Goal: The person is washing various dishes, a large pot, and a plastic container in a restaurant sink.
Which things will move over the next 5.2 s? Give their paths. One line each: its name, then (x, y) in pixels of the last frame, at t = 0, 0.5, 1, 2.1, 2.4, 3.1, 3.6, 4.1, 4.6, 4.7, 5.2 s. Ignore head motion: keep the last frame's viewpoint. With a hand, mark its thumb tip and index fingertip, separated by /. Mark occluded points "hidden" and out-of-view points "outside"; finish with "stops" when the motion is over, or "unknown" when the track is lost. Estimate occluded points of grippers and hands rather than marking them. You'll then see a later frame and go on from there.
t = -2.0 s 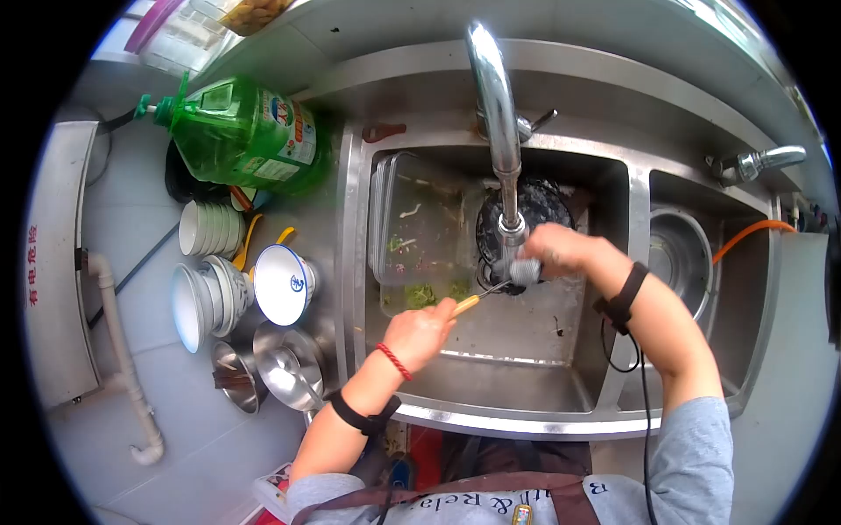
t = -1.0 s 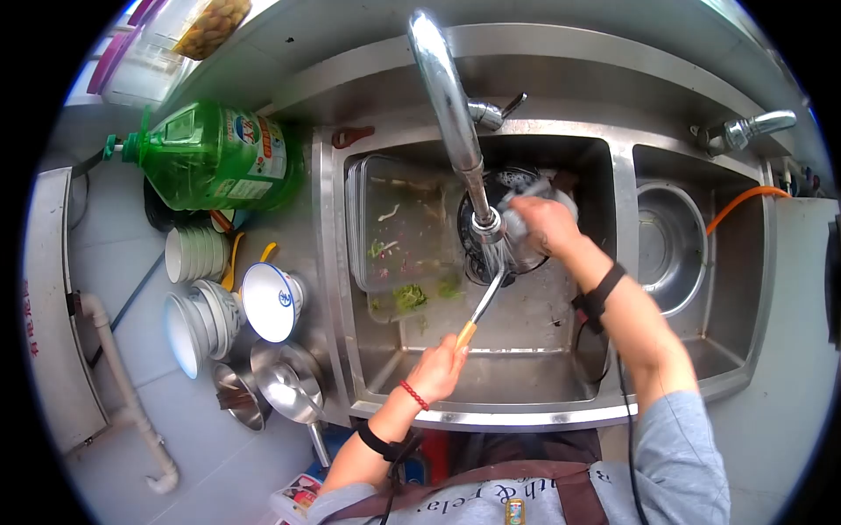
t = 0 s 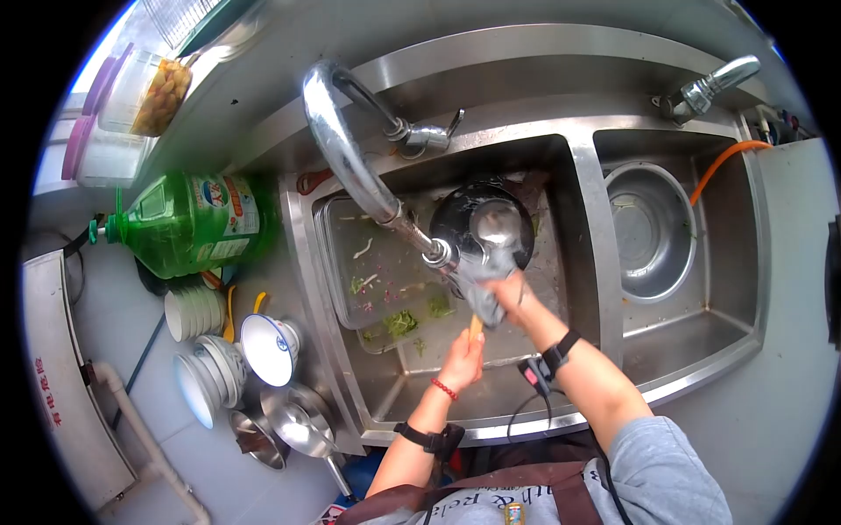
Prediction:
steel ladle with wooden handle: (490, 249) (456, 280) (452, 300) (443, 267) (444, 266) (425, 287) (444, 264) (447, 262) (444, 265) (446, 265) (441, 273)
gray dishcloth: (482, 285) (499, 260) (498, 213) (537, 269) (516, 217) (469, 252) (496, 294) (479, 291) (506, 222) (486, 237) (501, 217)
black pot: (482, 228) (482, 228) (482, 228) (495, 271) (491, 270) (490, 270) (502, 268) (498, 267) (496, 270) (486, 276) (496, 271)
left hand: (481, 335)/(481, 346) (445, 340)/(432, 332) (449, 361)/(435, 351) (471, 309)/(461, 304) (466, 305)/(451, 297) (465, 312)/(468, 304) (474, 310)/(459, 299) (476, 311)/(461, 296) (467, 308)/(446, 291) (468, 309)/(456, 297) (475, 318)/(465, 309)
right hand: (477, 280)/(478, 268) (496, 253)/(508, 236) (492, 228)/(506, 203) (538, 284)/(536, 280) (508, 244)/(503, 237) (476, 269)/(465, 246) (478, 300)/(487, 297) (469, 274)/(467, 287) (514, 256)/(499, 246) (493, 268)/(474, 259) (514, 249)/(501, 226)

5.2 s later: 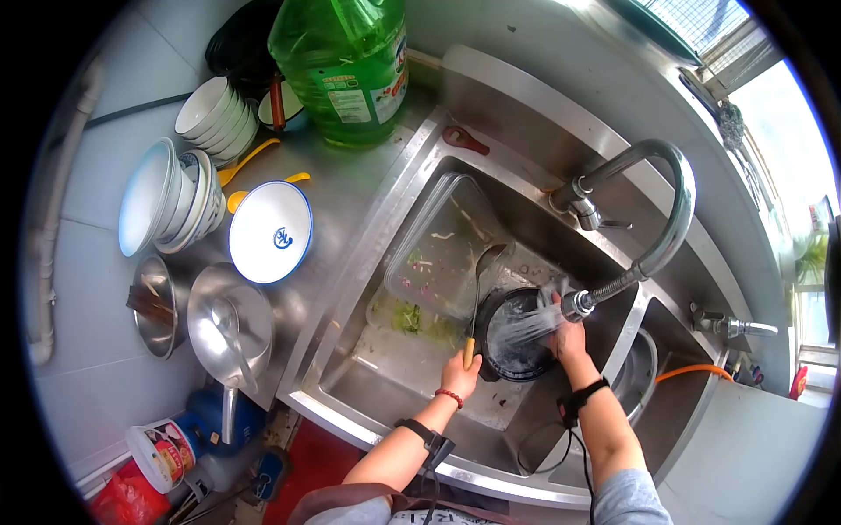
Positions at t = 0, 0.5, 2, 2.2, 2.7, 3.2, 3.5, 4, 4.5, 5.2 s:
steel ladle with wooden handle: (476, 302) (455, 306) (404, 301) (430, 275) (434, 302) (460, 287) (464, 288) (481, 294) (484, 290) (484, 287)
gray dishcloth: (555, 299) (520, 361) (559, 385) (521, 355) (498, 367) (500, 362) (479, 356) (491, 329) (478, 328) (496, 356)
black pot: (519, 333) (522, 332) (517, 352) (513, 341) (495, 339) (502, 338) stops
left hand: (476, 357)/(470, 344) (459, 363)/(455, 348) (430, 376)/(428, 359) (448, 353)/(439, 329) (450, 348)/(432, 350) (461, 350)/(448, 326) (462, 351)/(451, 329) (466, 353)/(461, 317) (468, 347)/(465, 314) (469, 346)/(466, 308)
right hand: (544, 328)/(549, 305) (522, 380)/(517, 373) (546, 397)/(551, 390) (524, 378)/(524, 365) (509, 385)/(504, 377) (504, 386)/(503, 348) (481, 372)/(482, 360) (500, 320)/(495, 312) (476, 341)/(477, 330) (499, 380)/(500, 377)

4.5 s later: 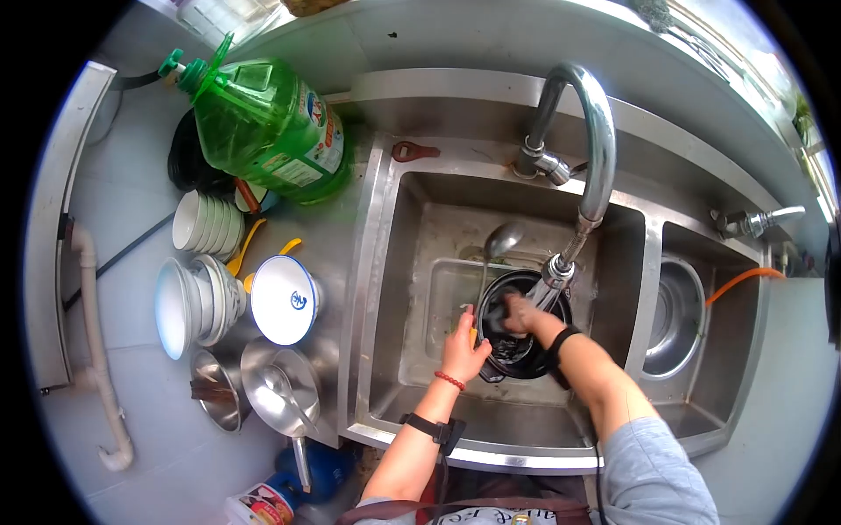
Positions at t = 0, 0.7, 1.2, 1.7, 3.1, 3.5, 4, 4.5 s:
gray dishcloth: (503, 315) (528, 337) (506, 335) (506, 333) (515, 335) (511, 341) (498, 344) (562, 274)
right hand: (504, 329)/(502, 318) (534, 360)/(537, 356) (501, 349)/(503, 348) (492, 362)/(493, 357) (546, 345)/(547, 340) (518, 377)/(510, 367) (506, 354)/(501, 342) (547, 294)/(547, 282)

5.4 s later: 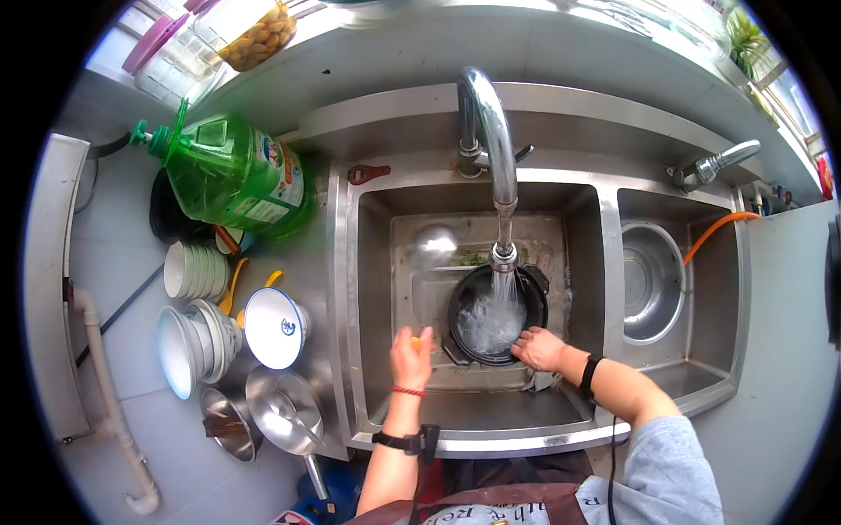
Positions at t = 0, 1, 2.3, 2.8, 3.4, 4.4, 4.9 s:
steel ladle with wooden handle: (423, 291) (364, 362) (438, 379) (491, 335) (487, 360) (567, 345) (545, 244)
black pot: (498, 314) (491, 292) (471, 316) (486, 314) (501, 320) (492, 309) (491, 308)
left hand: (427, 330)/(417, 338) (401, 396)/(394, 405) (427, 398)/(438, 409) (435, 322)/(420, 345) (456, 340)/(443, 302) (459, 328)/(445, 306) (455, 319)/(442, 298)
right hand: (521, 358)/(524, 352) (542, 316)/(522, 300) (502, 368)/(496, 358) (515, 363)/(514, 356) (501, 393)/(502, 389) (600, 399)/(602, 376) (550, 304)/(560, 296)

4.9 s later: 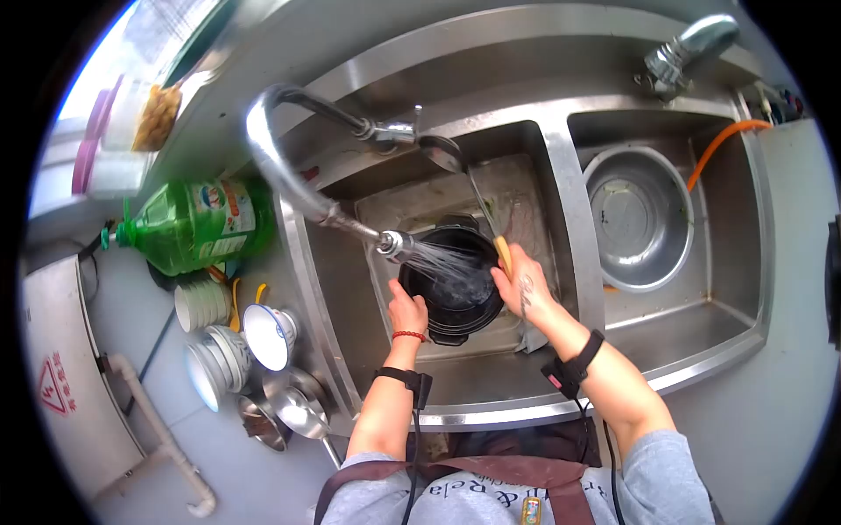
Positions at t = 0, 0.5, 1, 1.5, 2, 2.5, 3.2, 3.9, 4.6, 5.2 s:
steel ladle with wooden handle: (481, 203) (494, 207) (452, 226) (484, 211) (505, 211) (510, 235) (517, 205) (504, 218) (475, 231) (490, 225)
black pot: (451, 278) (453, 278) (453, 282) (460, 309) (467, 305) (470, 312) (473, 274) (460, 281) (467, 286) (469, 285)
left hand: (414, 298)/(397, 280) (414, 296)/(396, 282) (418, 302)/(396, 297) (421, 293)/(405, 296) (431, 265)/(412, 251) (450, 322)/(429, 286) (447, 271)/(418, 242) (442, 286)/(406, 257) (464, 312)/(431, 264) (463, 305)/(418, 266)
right hand: (496, 272)/(507, 260) (508, 263)/(515, 257) (471, 233)/(459, 220) (471, 282)/(492, 260) (486, 305)/(507, 298) (486, 308)/(504, 307) (494, 299)/(517, 296) (494, 282)/(510, 282) (475, 283)/(490, 282) (488, 280)/(503, 278)

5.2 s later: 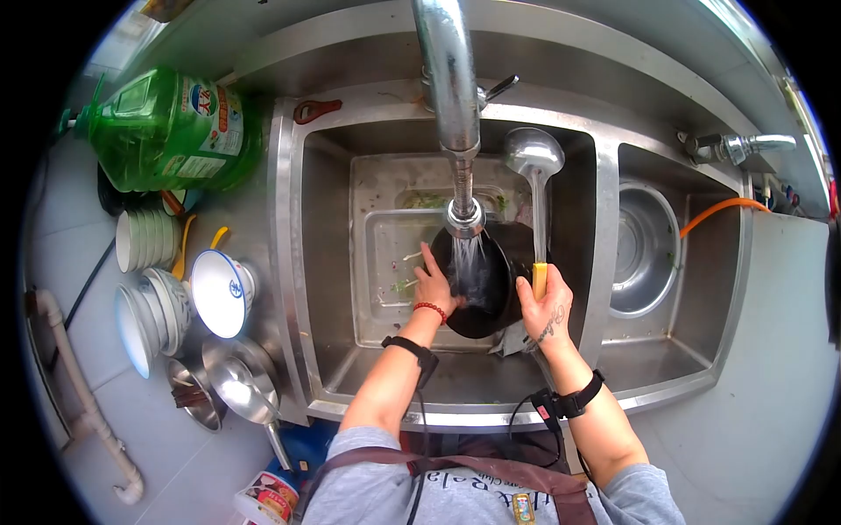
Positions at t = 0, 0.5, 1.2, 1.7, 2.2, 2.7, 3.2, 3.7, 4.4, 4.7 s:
steel ladle with wooden handle: (539, 223) (550, 223) (547, 231) (481, 224) (495, 246) (501, 237) (547, 323) (506, 332) (440, 339) (440, 339)
black pot: (484, 278) (484, 277) (487, 296) (551, 363) (482, 348) (438, 292) (449, 293) (467, 296) (463, 281) (473, 287)
left hand: (458, 297)/(421, 245) (448, 260)/(428, 257) (465, 290)/(449, 251) (519, 364)/(533, 358) (427, 353)/(428, 344) (392, 303)/(378, 298) (405, 298)/(388, 293) (420, 315)/(418, 305) (415, 305)/(411, 291) (426, 305)/(418, 284)
right hand: (523, 278)/(538, 280) (541, 274)/(553, 274) (545, 283)/(566, 281) (550, 238)/(558, 250) (541, 280)/(544, 276) (501, 263)/(502, 259) (567, 365)/(562, 348) (510, 339)/(507, 333) (534, 292)/(530, 292) (442, 251)/(440, 248)

